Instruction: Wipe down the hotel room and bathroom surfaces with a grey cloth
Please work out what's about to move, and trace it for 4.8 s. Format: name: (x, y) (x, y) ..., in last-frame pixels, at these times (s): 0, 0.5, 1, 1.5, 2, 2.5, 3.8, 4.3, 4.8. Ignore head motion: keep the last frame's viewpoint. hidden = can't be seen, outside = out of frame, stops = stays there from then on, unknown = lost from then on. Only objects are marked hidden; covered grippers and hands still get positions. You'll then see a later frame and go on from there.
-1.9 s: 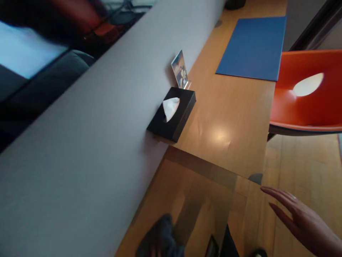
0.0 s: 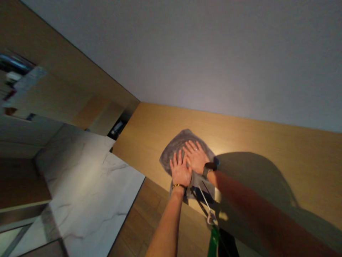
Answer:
grey cloth: (184, 157) (194, 145) (203, 134) (136, 151) (259, 187) outside hidden hidden hidden

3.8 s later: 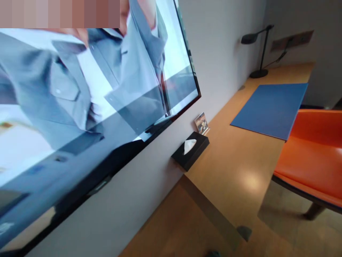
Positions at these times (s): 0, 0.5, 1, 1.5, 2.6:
grey cloth: hidden (216, 183) (209, 138) (156, 191) (209, 149)

